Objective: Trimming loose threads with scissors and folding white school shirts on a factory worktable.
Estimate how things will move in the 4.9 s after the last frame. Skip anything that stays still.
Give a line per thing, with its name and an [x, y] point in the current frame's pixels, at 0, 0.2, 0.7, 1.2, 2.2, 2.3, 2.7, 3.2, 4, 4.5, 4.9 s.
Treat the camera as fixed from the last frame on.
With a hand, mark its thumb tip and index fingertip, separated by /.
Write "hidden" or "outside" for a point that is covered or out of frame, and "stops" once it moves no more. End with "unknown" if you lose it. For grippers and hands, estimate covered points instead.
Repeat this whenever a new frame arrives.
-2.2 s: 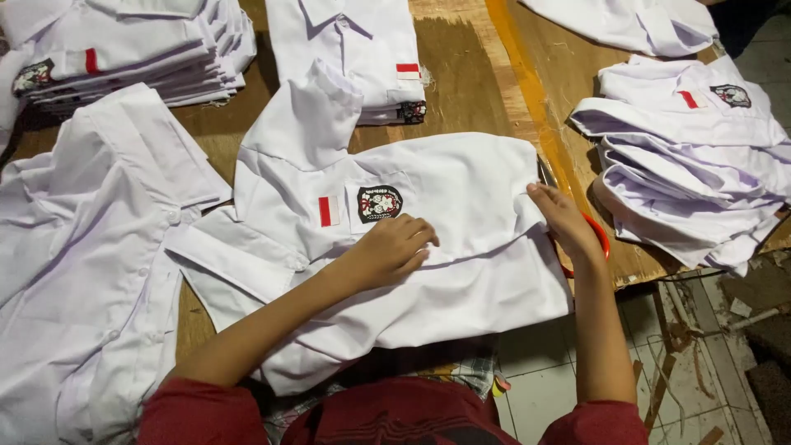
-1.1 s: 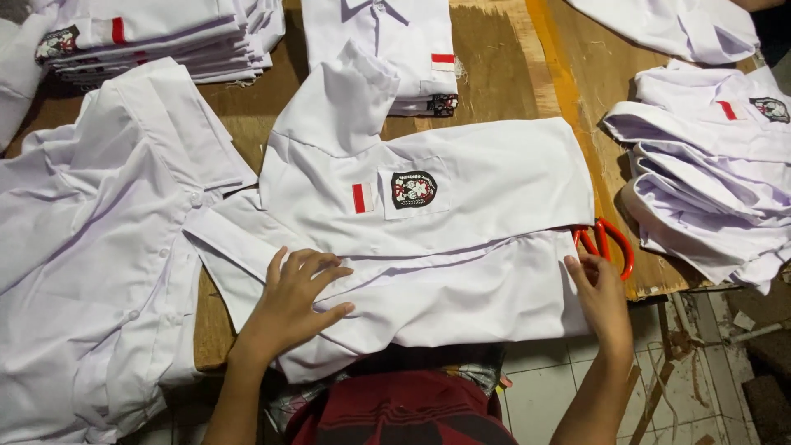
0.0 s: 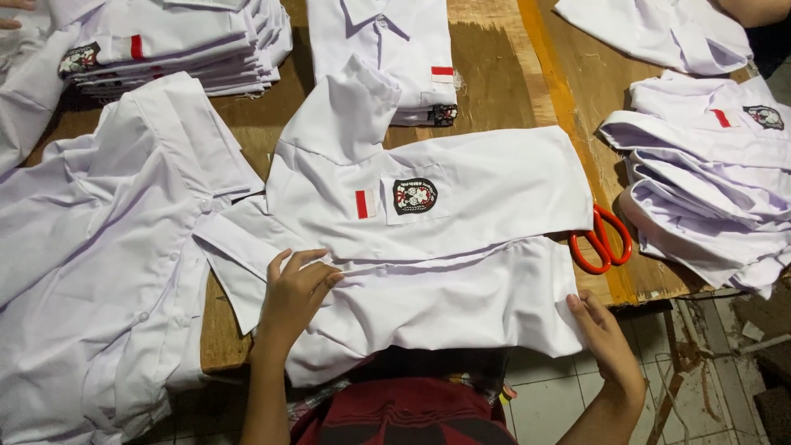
white short-sleeved school shirt: [414, 247] [414, 248] [416, 249] [422, 250] [422, 248] [420, 247] [418, 246] [426, 240] [419, 241] [411, 229] [409, 228]
left hand: [340, 276]/[337, 276] [340, 278]/[337, 277] [340, 280]/[338, 280] [341, 274]/[342, 269] [312, 339]/[305, 281] [308, 343]/[303, 282] [299, 308]/[299, 293] [265, 260]/[282, 261] [264, 257]/[274, 259] [235, 142]/[228, 133] [231, 137]/[227, 132]
right hand: [571, 298]/[558, 300] [576, 290]/[563, 295] [585, 297]/[583, 291] [597, 249]/[578, 263] [592, 246]/[590, 247] [624, 240]/[625, 245] [621, 241]/[632, 239] [410, 260]/[394, 233] [371, 259]/[365, 233] [438, 172]/[428, 166] [519, 140]/[516, 144]

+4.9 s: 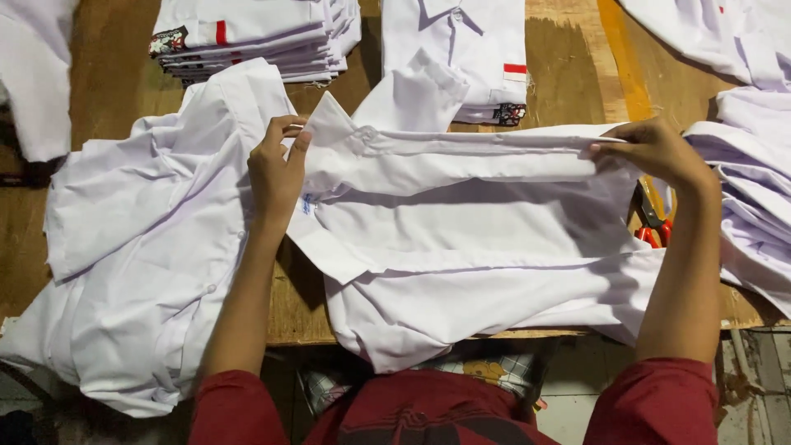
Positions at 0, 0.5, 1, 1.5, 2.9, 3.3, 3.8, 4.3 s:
white short-sleeved school shirt: [470, 232] [471, 232] [474, 237] [469, 230] [471, 236] [469, 231] [467, 231] [453, 248]
left hand: [308, 129]/[303, 124] [312, 128]/[313, 126] [432, 172]/[439, 169] [408, 122]/[412, 120] [373, 292]/[387, 260] [347, 264]/[378, 252] [405, 297]/[395, 258] [386, 359]/[386, 333]
right hand: [595, 151]/[589, 154] [633, 138]/[628, 143] [513, 184]/[513, 145] [570, 118]/[569, 113] [542, 289]/[550, 272] [619, 256]/[604, 253] [608, 269]/[589, 245] [580, 365]/[544, 336]

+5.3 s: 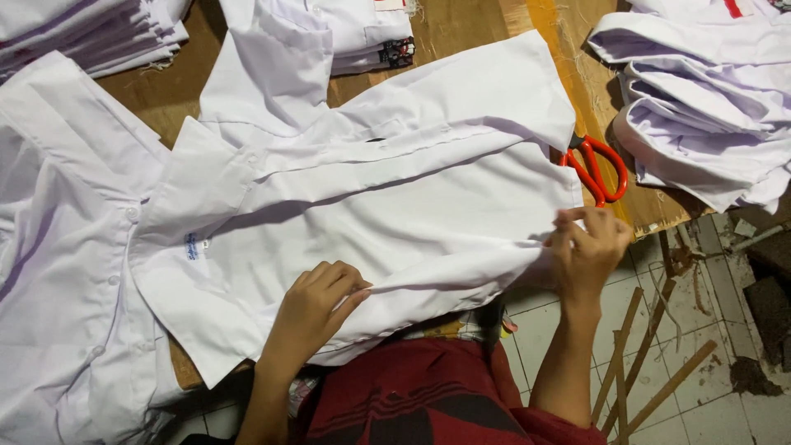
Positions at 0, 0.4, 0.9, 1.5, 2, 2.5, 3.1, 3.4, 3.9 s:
white short-sleeved school shirt: [365, 216] [362, 217] [363, 218] [363, 217] [367, 226] [371, 221] [353, 209] [357, 212] [378, 203]
left hand: [367, 293]/[360, 292] [347, 346]/[374, 357] [301, 334]/[332, 333] [253, 316]/[269, 306] [201, 352]/[222, 324] [222, 337]/[235, 317] [161, 247]/[172, 262] [200, 239]/[201, 253] [207, 233]/[210, 243]
right hand: [560, 215]/[556, 233] [581, 228]/[583, 220] [546, 257]/[545, 249] [574, 195]/[586, 193] [372, 317]/[363, 302] [313, 346]/[276, 320] [425, 279]/[402, 264] [507, 253]/[495, 233] [602, 215]/[584, 220]

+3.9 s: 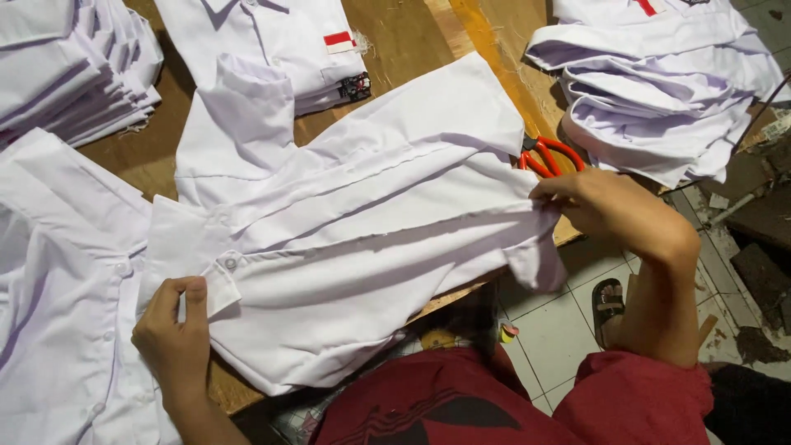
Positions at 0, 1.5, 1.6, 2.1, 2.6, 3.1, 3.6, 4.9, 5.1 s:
white short-sleeved school shirt: [352, 229] [350, 236] [352, 233] [351, 236] [355, 238] [359, 238] [336, 248] stops
left hand: [194, 280]/[199, 290] [307, 348]/[312, 306] [288, 333]/[306, 309] [288, 327]/[300, 309] [220, 237]/[192, 198] [192, 331]/[231, 278] [230, 368]/[227, 362] [118, 323]/[116, 308] [108, 329]/[111, 313]
right hand: [557, 209]/[543, 217] [567, 178]/[551, 188] [562, 166]/[539, 175] [538, 180]/[535, 158] [492, 131]/[487, 121] [515, 171]/[488, 149] [301, 292]/[276, 283] [216, 227]/[239, 238] [224, 226]/[253, 231]

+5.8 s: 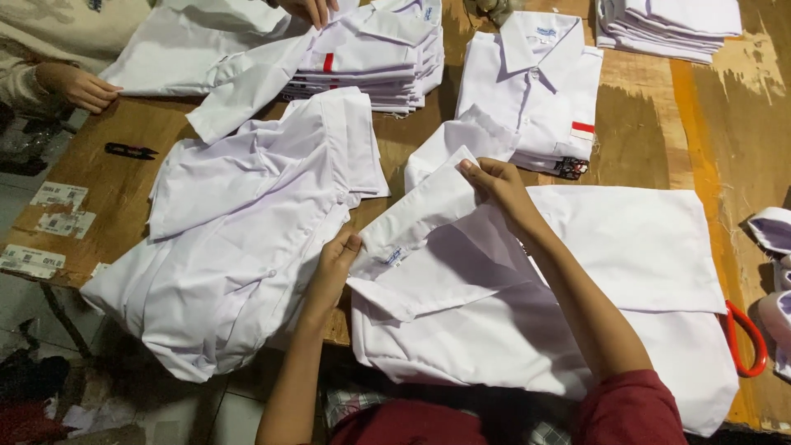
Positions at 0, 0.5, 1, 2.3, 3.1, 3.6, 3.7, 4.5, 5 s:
left hand: [359, 236]/[376, 233] [407, 266]/[385, 236] [348, 246]/[335, 209] [365, 239]/[366, 227] [352, 236]/[351, 225] [395, 308]/[391, 304] [402, 285]/[392, 281] [399, 255]/[391, 265] [419, 284]/[413, 282]
right hand: [460, 162]/[469, 185] [428, 255]/[409, 221] [419, 209]/[415, 202] [421, 325]/[407, 311] [443, 225]/[434, 220] [451, 232]/[458, 227] [448, 241]/[457, 238] [437, 249]/[439, 243] [427, 277]/[432, 284]

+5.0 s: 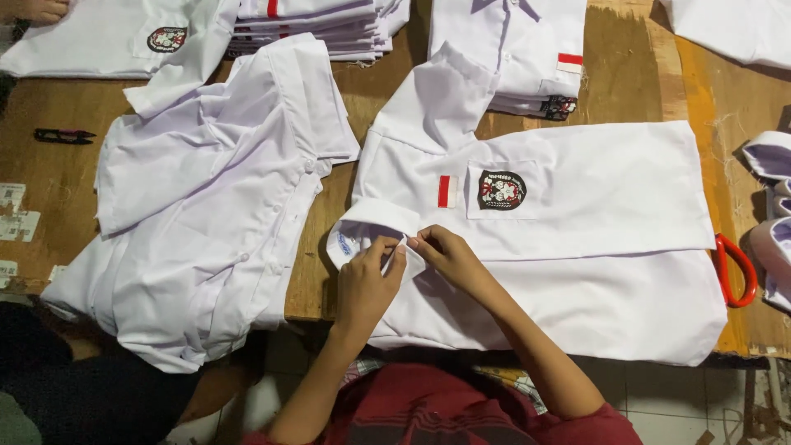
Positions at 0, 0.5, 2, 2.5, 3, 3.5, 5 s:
white short-sleeved school shirt: [513, 237] [514, 239] [529, 232] [526, 232] [525, 236] [526, 232] [523, 230]
left hand: [403, 251]/[396, 249] [401, 257]/[398, 254] [429, 186]/[422, 192] [429, 189]/[423, 193] [437, 160]/[436, 159] [438, 173]/[437, 168] [431, 179]/[433, 173]
right hand: [411, 242]/[417, 248] [410, 251]/[420, 261] [441, 186]/[439, 186] [434, 191]/[437, 192] [438, 188]/[442, 186] [438, 192]/[443, 183] [442, 181]/[441, 178]

